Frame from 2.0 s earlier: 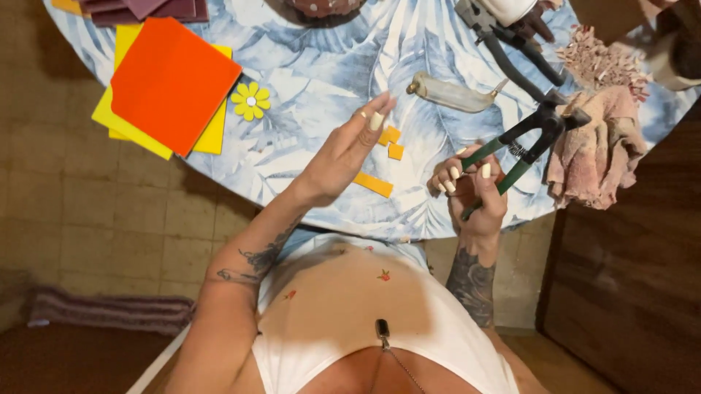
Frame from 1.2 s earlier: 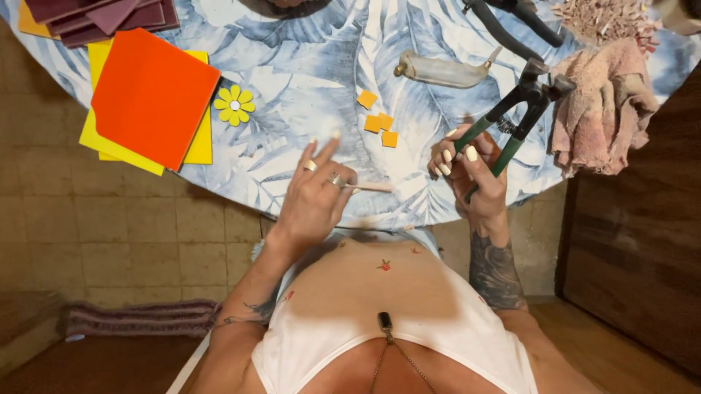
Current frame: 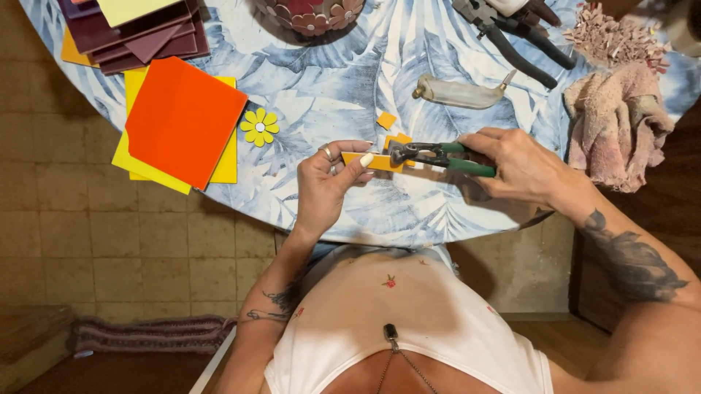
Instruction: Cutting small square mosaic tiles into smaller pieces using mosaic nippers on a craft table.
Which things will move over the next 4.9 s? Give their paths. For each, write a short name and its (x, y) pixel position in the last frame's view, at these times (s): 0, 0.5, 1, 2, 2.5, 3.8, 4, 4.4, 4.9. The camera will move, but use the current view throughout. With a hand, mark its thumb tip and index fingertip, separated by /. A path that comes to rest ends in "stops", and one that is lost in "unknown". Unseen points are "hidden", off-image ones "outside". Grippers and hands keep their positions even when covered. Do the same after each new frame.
left hand: (364, 159)/(364, 147) (366, 160)/(366, 148) (353, 152)/(356, 145) (364, 156)/(364, 151) (364, 156)/(364, 151) (369, 157)/(370, 153) (369, 157)/(371, 153) (369, 156)/(372, 153) (352, 154)/(386, 140)
right hand: (468, 173)/(460, 149) (465, 171)/(461, 157) (467, 165)/(467, 152) (461, 169)/(456, 150) (460, 168)/(456, 150) (459, 171)/(450, 149) (455, 172)/(450, 153) (454, 171)/(452, 156) (460, 172)/(456, 150)

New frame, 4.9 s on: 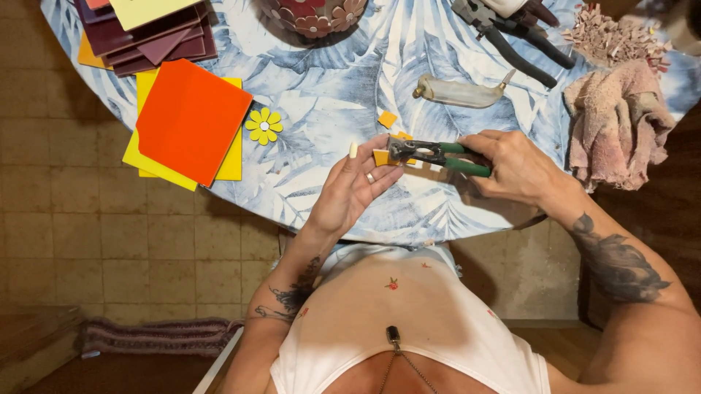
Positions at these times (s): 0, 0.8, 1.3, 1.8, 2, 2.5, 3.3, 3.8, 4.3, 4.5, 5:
green-handled mosaic nippers: (434, 153) (487, 118) (533, 120) (558, 155) (558, 156) (541, 144) (548, 159) (494, 144) (448, 66) (452, 40) (542, 82)
translucent glass cutter with brass tip: (460, 92) (460, 92) (460, 92) (460, 92) (460, 92) (460, 92) (460, 92) (460, 92) (460, 92) (429, 47) (442, 41)
left hand: (352, 151)/(386, 138) (362, 156)/(380, 132) (374, 154)/(376, 111) (384, 262)/(375, 208) (388, 259)/(396, 198) (339, 197)/(344, 152) (392, 230)/(400, 223) (375, 217)/(371, 197) (368, 201)/(363, 180) (365, 198)/(360, 179) (354, 149)/(364, 126)
right hand: (460, 170)/(456, 149) (476, 153)/(467, 143) (494, 159)/(467, 149) (509, 174)/(485, 153) (506, 175)/(486, 153) (492, 168)/(475, 148) (510, 164)/(492, 138) (467, 147)/(485, 138) (472, 97)/(482, 70) (466, 76)/(484, 49) (504, 111)/(488, 105)

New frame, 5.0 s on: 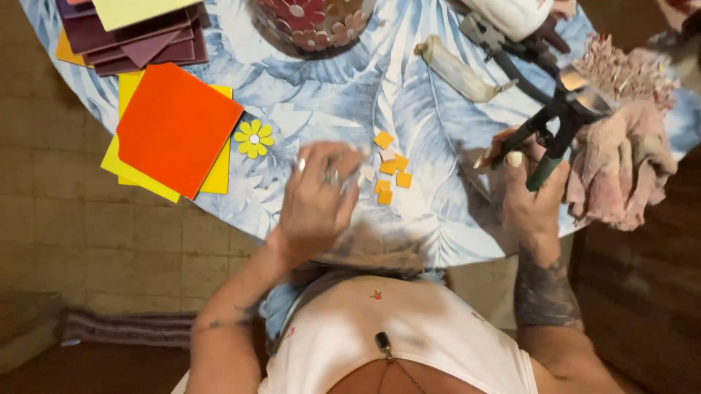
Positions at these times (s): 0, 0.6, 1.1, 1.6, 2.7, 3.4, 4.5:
green-handled mosaic nippers: (554, 124) (571, 143) (507, 73) (487, 61) (493, 75) (490, 87) (454, 104)
small orange square tile: (367, 173) (367, 179) (385, 144) (409, 96) (425, 121) (404, 109) (399, 84)
left hand: (350, 176)/(362, 154) (366, 189)/(361, 176) (368, 184)/(362, 169) (416, 101)/(407, 96) (412, 117)/(427, 118) (412, 113)/(414, 112) (400, 81)/(394, 70)
right hand: (512, 151)/(494, 139) (516, 184)/(489, 151) (461, 115)/(456, 115) (447, 106)/(446, 97) (434, 115)/(445, 90) (449, 117)/(450, 101) (472, 115)/(478, 105)

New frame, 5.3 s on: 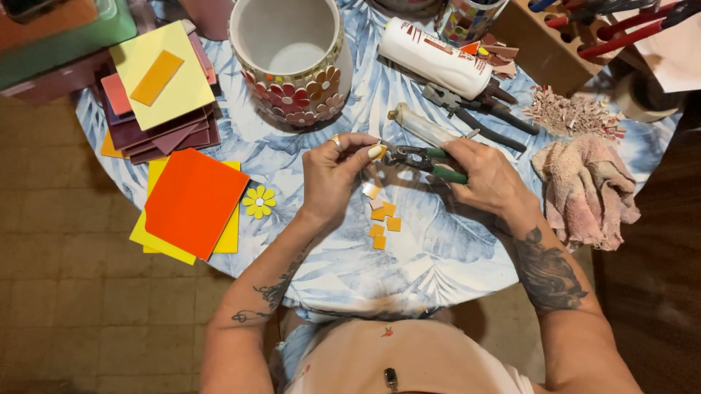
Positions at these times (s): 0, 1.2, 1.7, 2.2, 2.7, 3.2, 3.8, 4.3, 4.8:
right hand: (436, 168)/(438, 152) (439, 169)/(446, 164) (437, 171)/(440, 152) (438, 169)/(441, 158) (433, 170)/(436, 155) (433, 170)/(435, 156) (432, 171)/(434, 153) (436, 171)/(437, 155) (434, 170)/(439, 157)

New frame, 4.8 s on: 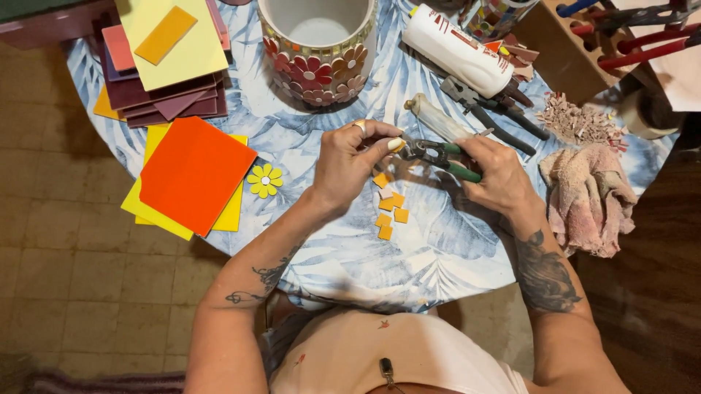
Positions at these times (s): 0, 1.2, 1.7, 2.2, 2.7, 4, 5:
left hand: (395, 142)/(399, 132) (395, 142)/(397, 131) (395, 142)/(399, 131) (394, 142)/(401, 133) (393, 145)/(400, 136) (393, 141)/(391, 157) (394, 139)/(390, 160)

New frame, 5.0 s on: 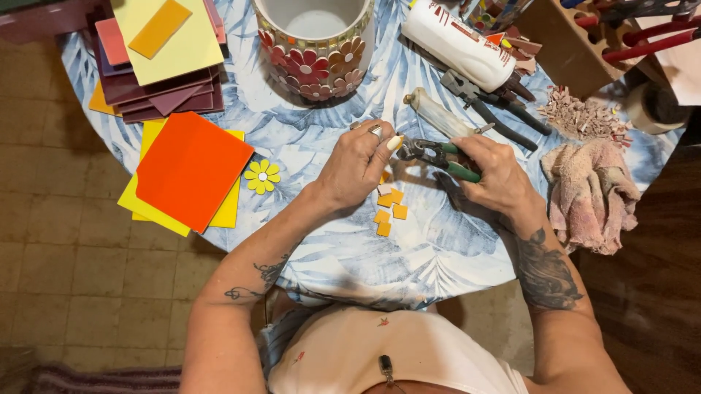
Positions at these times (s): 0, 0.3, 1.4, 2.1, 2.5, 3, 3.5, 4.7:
small orange square tile: (398, 143) (398, 144) (397, 145) (398, 146) (393, 155) (391, 160) (394, 156) (396, 148)
left hand: (393, 134)/(389, 155) (391, 135)/(389, 157) (390, 136)/(389, 158) (391, 138)/(389, 160) (389, 143)/(395, 164) (389, 150)/(385, 168) (388, 140)/(385, 170) (392, 143)/(392, 158)

